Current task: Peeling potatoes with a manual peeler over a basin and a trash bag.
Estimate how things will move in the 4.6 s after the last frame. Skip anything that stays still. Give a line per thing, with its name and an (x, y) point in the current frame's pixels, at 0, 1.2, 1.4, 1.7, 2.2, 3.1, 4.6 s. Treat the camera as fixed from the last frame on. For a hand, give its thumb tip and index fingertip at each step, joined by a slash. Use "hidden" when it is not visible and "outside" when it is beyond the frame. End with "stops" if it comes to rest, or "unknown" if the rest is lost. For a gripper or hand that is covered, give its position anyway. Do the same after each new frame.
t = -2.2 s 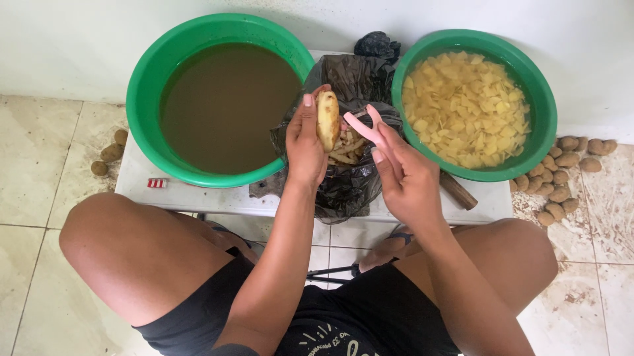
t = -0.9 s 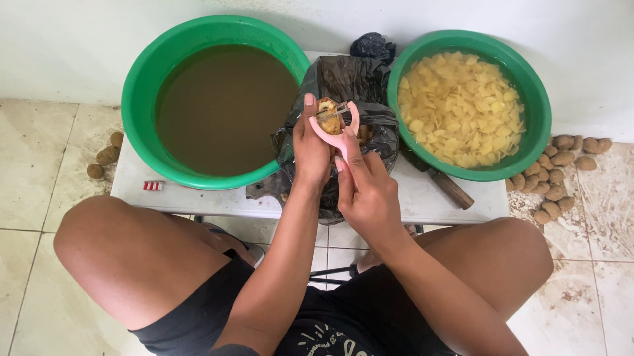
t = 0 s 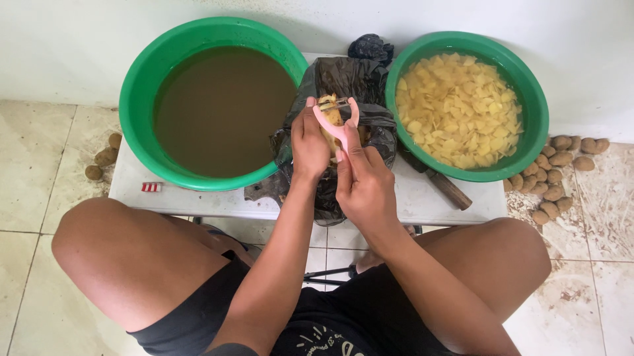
partly peeled potato: (330, 121) (326, 117) (325, 118) (312, 112) (316, 114) (319, 114) (309, 111)
pink Y-shaped peeler: (345, 134) (343, 145) (343, 145) (336, 152) stops
left hand: (307, 106)/(333, 111) (303, 106)/(328, 114) (301, 104)/(327, 113) (287, 97)/(315, 101) (304, 94)/(315, 96) (303, 84)/(326, 100) (286, 89)/(312, 100)
right hand: (345, 153)/(348, 124) (342, 164)/(345, 135) (341, 163)/(344, 134) (337, 173)/(338, 144) (343, 170)/(344, 141) (340, 171)/(340, 139) (338, 174)/(339, 143)

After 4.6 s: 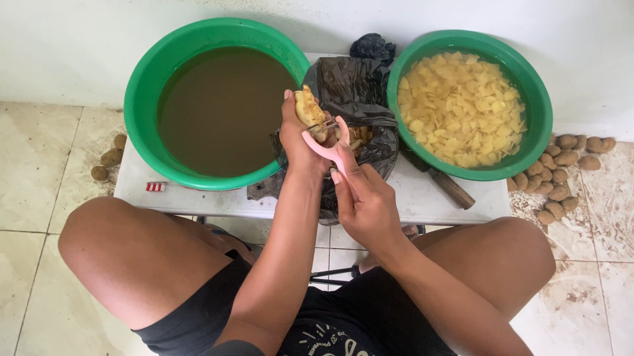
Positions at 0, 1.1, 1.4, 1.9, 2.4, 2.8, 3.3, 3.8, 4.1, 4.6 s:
partly peeled potato: (310, 113) (319, 112) (325, 123) (327, 121) (308, 111) (304, 119) (314, 125) (332, 133) (329, 131) (321, 122)
pink Y-shaped peeler: (337, 153) (397, 130) (367, 135) (351, 146) (345, 157) (359, 168) (376, 141) (352, 136) (347, 139) (343, 147)
left hand: (287, 91)/(313, 101) (328, 99)/(324, 94) (300, 99)/(330, 103) (306, 102)/(320, 98) (278, 92)/(310, 104) (280, 92)/(310, 96) (294, 104)/(317, 91) (311, 113)/(333, 102) (310, 113)/(334, 105) (301, 107)/(321, 101)
right hand: (339, 175)/(340, 144) (402, 146)/(402, 116) (367, 158)/(371, 126) (350, 166)/(351, 136) (348, 174)/(347, 144) (362, 183)/(353, 164) (383, 155)/(383, 131) (356, 153)/(352, 127) (352, 158)/(348, 131) (346, 167)/(341, 139)

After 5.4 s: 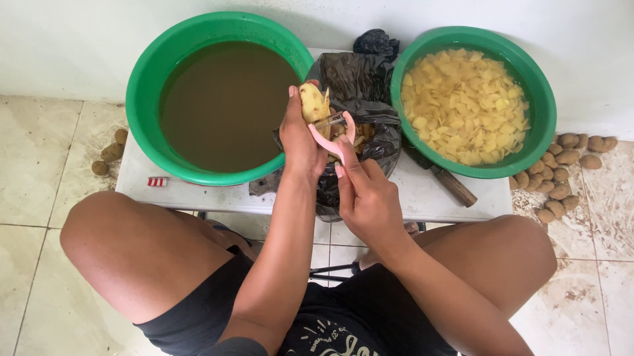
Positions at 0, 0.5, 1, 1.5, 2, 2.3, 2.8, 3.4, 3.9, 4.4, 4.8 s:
partly peeled potato: (315, 109) (313, 106) (305, 109) (312, 116) (320, 121) (326, 121) (315, 113) (286, 106) (317, 114) (308, 123) (326, 127)
pink Y-shaped peeler: (340, 148) (344, 153) (357, 160) (371, 148) (365, 132) (349, 136) (345, 146) (345, 159) (371, 135) (374, 129) (385, 121)
left hand: (294, 91)/(316, 84) (286, 91)/(310, 84) (274, 89)/(299, 80) (286, 95)/(313, 84) (297, 103)/(321, 92) (302, 100)/(327, 93) (289, 97)/(314, 88) (252, 90)/(277, 77) (318, 97)/(310, 83) (305, 116)/(315, 97) (346, 131)/(342, 110)
right hand: (342, 170)/(339, 140) (349, 172)/(344, 144) (364, 176)/(351, 152) (383, 165)/(370, 140) (368, 151)/(362, 131) (356, 156)/(348, 135) (350, 166)/(343, 142) (352, 177)/(342, 152) (373, 155)/(375, 127) (378, 150)/(380, 117) (392, 141)/(394, 107)

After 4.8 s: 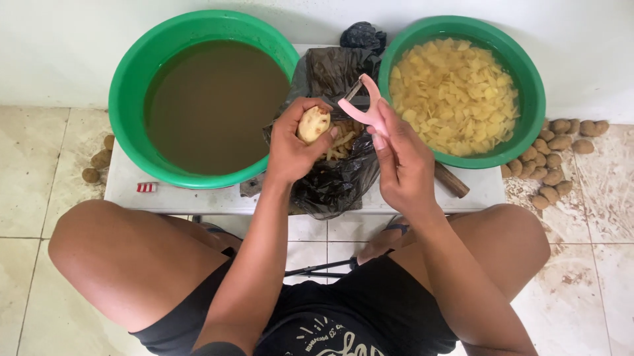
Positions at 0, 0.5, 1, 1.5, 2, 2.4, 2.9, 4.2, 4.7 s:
partly peeled potato: (314, 125) (296, 134) (290, 137) (289, 137) (251, 117) (278, 129) (292, 133) stops
pink Y-shaped peeler: (371, 117) (363, 118) (317, 143) (321, 143) (396, 108) (358, 129) (334, 140) (334, 142) (323, 143)
left hand: (334, 128)/(329, 107) (317, 147)/(309, 119) (306, 149)/(293, 121) (304, 147)/(297, 126) (273, 122)/(261, 108) (289, 135)/(283, 115) (306, 147)/(296, 98) (304, 141)/(302, 123) (308, 150)/(301, 116)
right hand: (380, 136)/(380, 102) (369, 138)/(378, 105) (327, 156)/(317, 136) (340, 149)/(316, 136) (402, 123)/(401, 102) (369, 137)/(359, 117) (340, 148)/(336, 126) (343, 146)/(334, 132) (332, 146)/(321, 133)

